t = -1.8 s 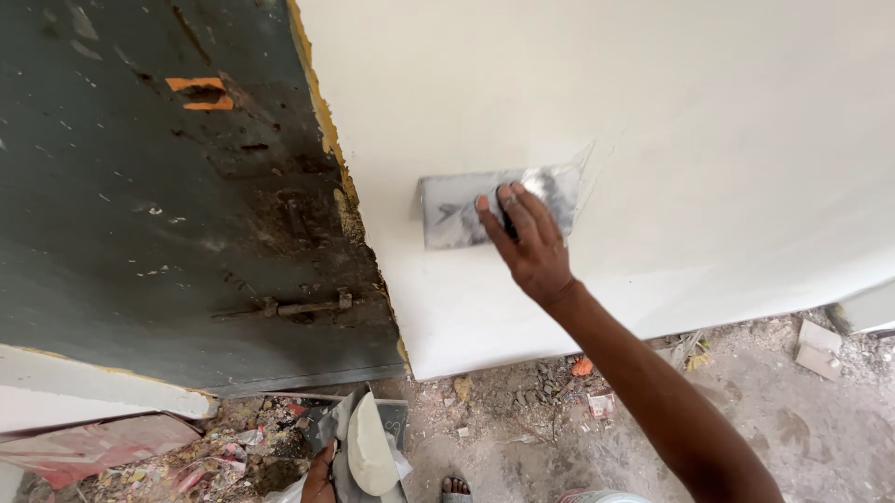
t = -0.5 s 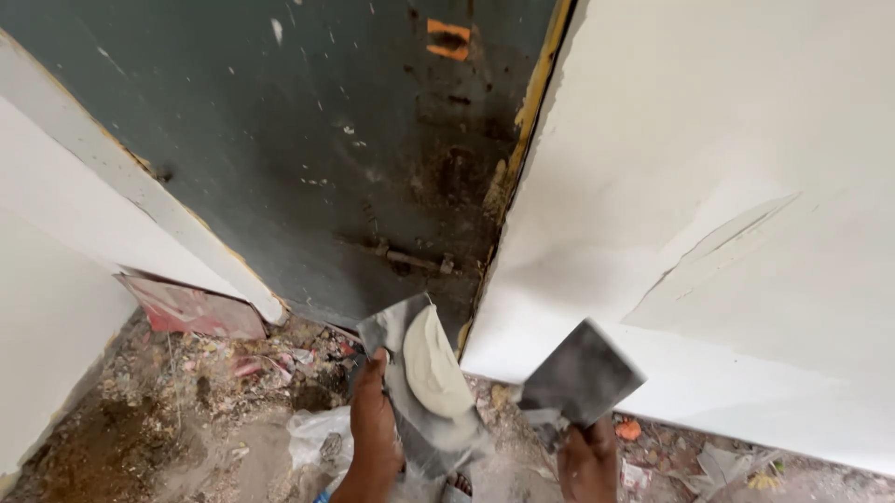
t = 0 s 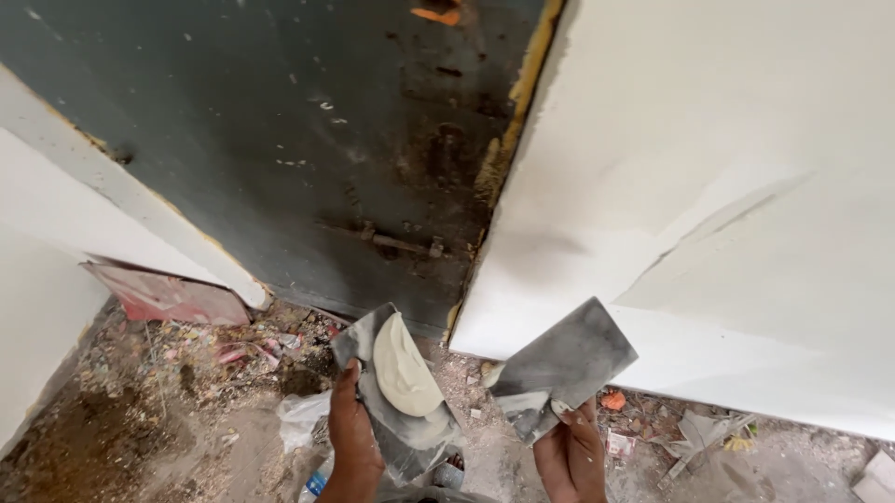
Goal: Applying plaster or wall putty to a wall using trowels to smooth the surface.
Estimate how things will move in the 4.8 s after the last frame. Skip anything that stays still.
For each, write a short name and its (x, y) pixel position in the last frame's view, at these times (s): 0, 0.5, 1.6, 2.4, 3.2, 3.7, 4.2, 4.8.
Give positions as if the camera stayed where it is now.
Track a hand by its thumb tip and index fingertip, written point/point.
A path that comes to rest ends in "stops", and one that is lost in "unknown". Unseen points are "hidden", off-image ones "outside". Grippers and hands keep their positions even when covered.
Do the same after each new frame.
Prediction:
rectangular steel putty blade: (562, 369) (409, 382) (494, 271) (503, 263) (446, 300) (445, 369) (452, 344) (464, 305)
rectangular steel putty blade: (397, 394) (373, 352) (307, 312) (324, 312) (345, 312) (375, 296) (384, 270) (365, 356)
left hand: (350, 368)/(368, 352) (346, 303)/(375, 315) (285, 270)/(305, 276) (300, 273)/(322, 278) (319, 272)/(342, 275) (349, 250)/(377, 263) (357, 253)/(371, 274) (360, 307)/(366, 317)
right hand: (560, 412)/(573, 367) (405, 416)/(399, 402) (483, 302)/(482, 302) (493, 293)/(489, 295) (440, 323)/(439, 315) (434, 391)/(448, 377) unknown

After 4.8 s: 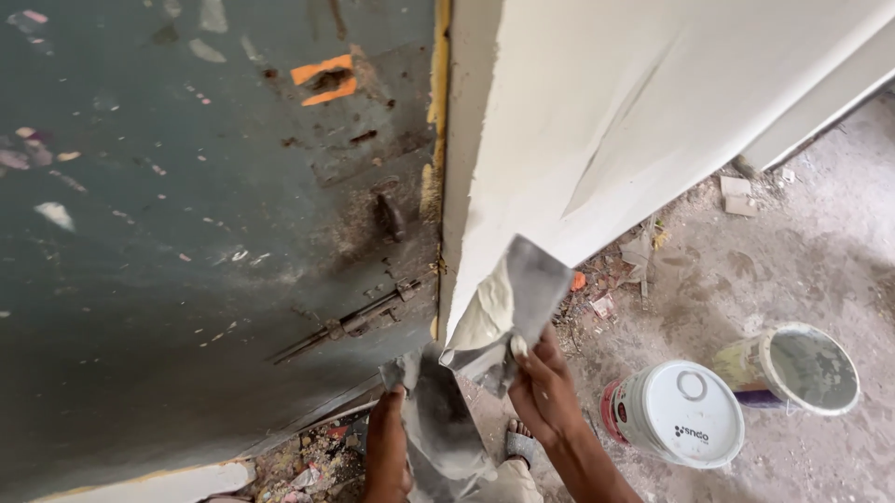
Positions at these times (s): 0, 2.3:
rectangular steel putty blade: (509, 313) (594, 223)
left hand: (402, 390)/(407, 392) (424, 441)/(422, 437)
right hand: (520, 350)/(518, 315) (591, 230)/(595, 218)

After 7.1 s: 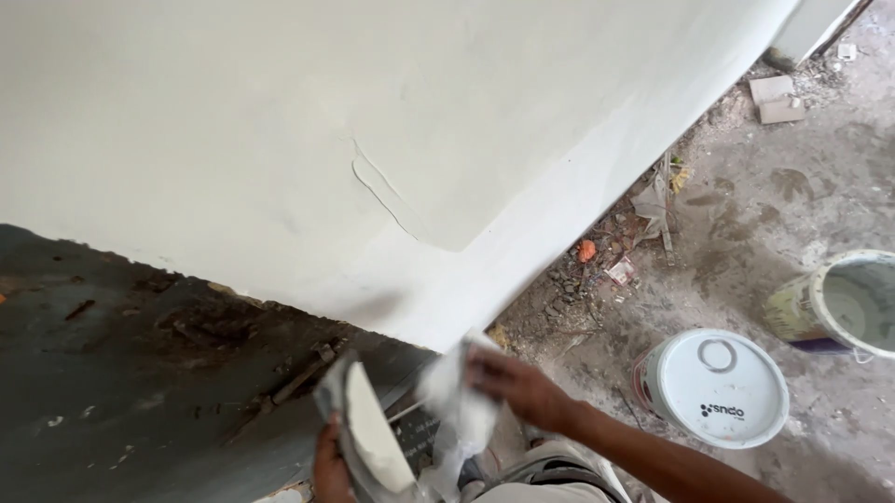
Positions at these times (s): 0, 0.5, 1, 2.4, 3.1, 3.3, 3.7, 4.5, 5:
rectangular steel putty blade: (461, 402) (504, 236) (474, 159) (461, 438) (482, 371) (470, 344) (491, 287) (442, 222) (370, 147)
rectangular steel putty blade: (366, 433) (404, 425) (432, 418) (435, 410) (423, 385) (444, 402) (407, 459) (404, 447) (412, 439)
right hand: (488, 380)/(472, 363) (491, 252)/(497, 242) (454, 176)/(467, 166) (492, 459)/(465, 458) (499, 402)/(489, 377) (484, 368)/(478, 347) (495, 309)/(497, 289) (431, 234)/(448, 219) (356, 170)/(380, 157)

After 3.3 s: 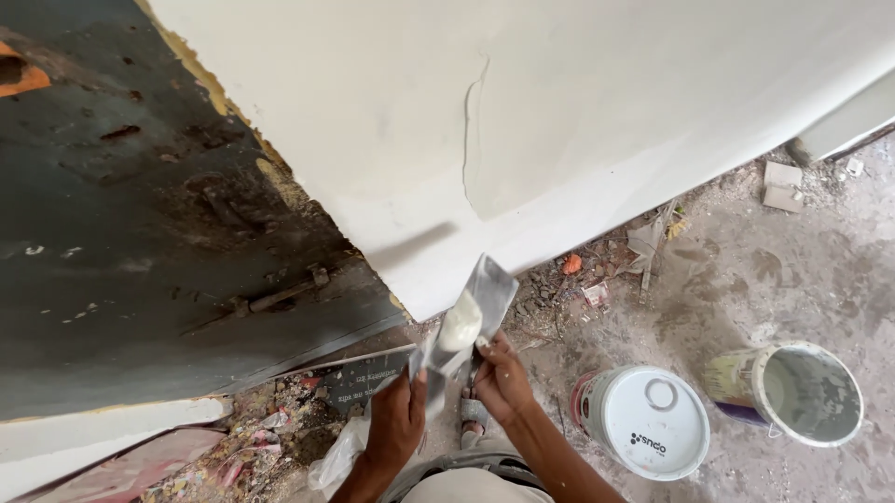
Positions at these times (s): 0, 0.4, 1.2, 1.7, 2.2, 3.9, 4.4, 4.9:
rectangular steel putty blade: (468, 319) (498, 271) (494, 191) (500, 85) (502, 276) (474, 170) (460, 61) (327, 399)
rectangular steel putty blade: (431, 366) (367, 409) (362, 397) (375, 392) (371, 402) hidden hidden hidden
left hand: (421, 376)/(427, 375) (327, 392)/(330, 389) (330, 378)/(336, 377) (337, 364)/(343, 360) (336, 365)/(356, 364) unknown
right hand: (476, 345)/(474, 323) (496, 293)/(502, 275) (480, 199)/(498, 190) (478, 103)/(499, 99) (498, 329)/(512, 270) (440, 179)/(469, 164) (408, 76)/(460, 32) (371, 408)/(369, 364)

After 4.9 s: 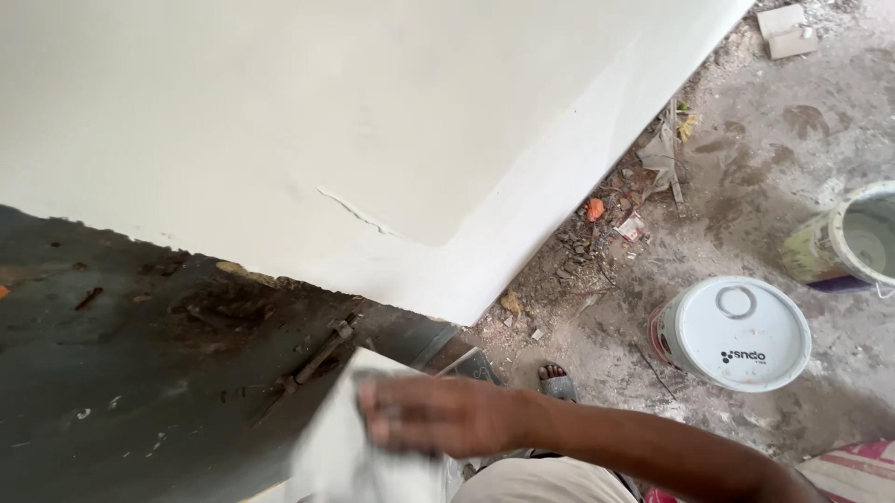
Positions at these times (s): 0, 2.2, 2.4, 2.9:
rectangular steel putty blade: (361, 436) (471, 391) (521, 290) (471, 353)
rectangular steel putty blade: hidden (388, 408) (385, 385) (423, 384)
left hand: (357, 465)/(390, 451) (311, 481)/(327, 444) (327, 407)/(337, 383) (411, 400)/(432, 391)
right hand: (408, 428)/(385, 391) (490, 405)/(468, 409) (537, 335)/(518, 320) (486, 379)/(475, 352)

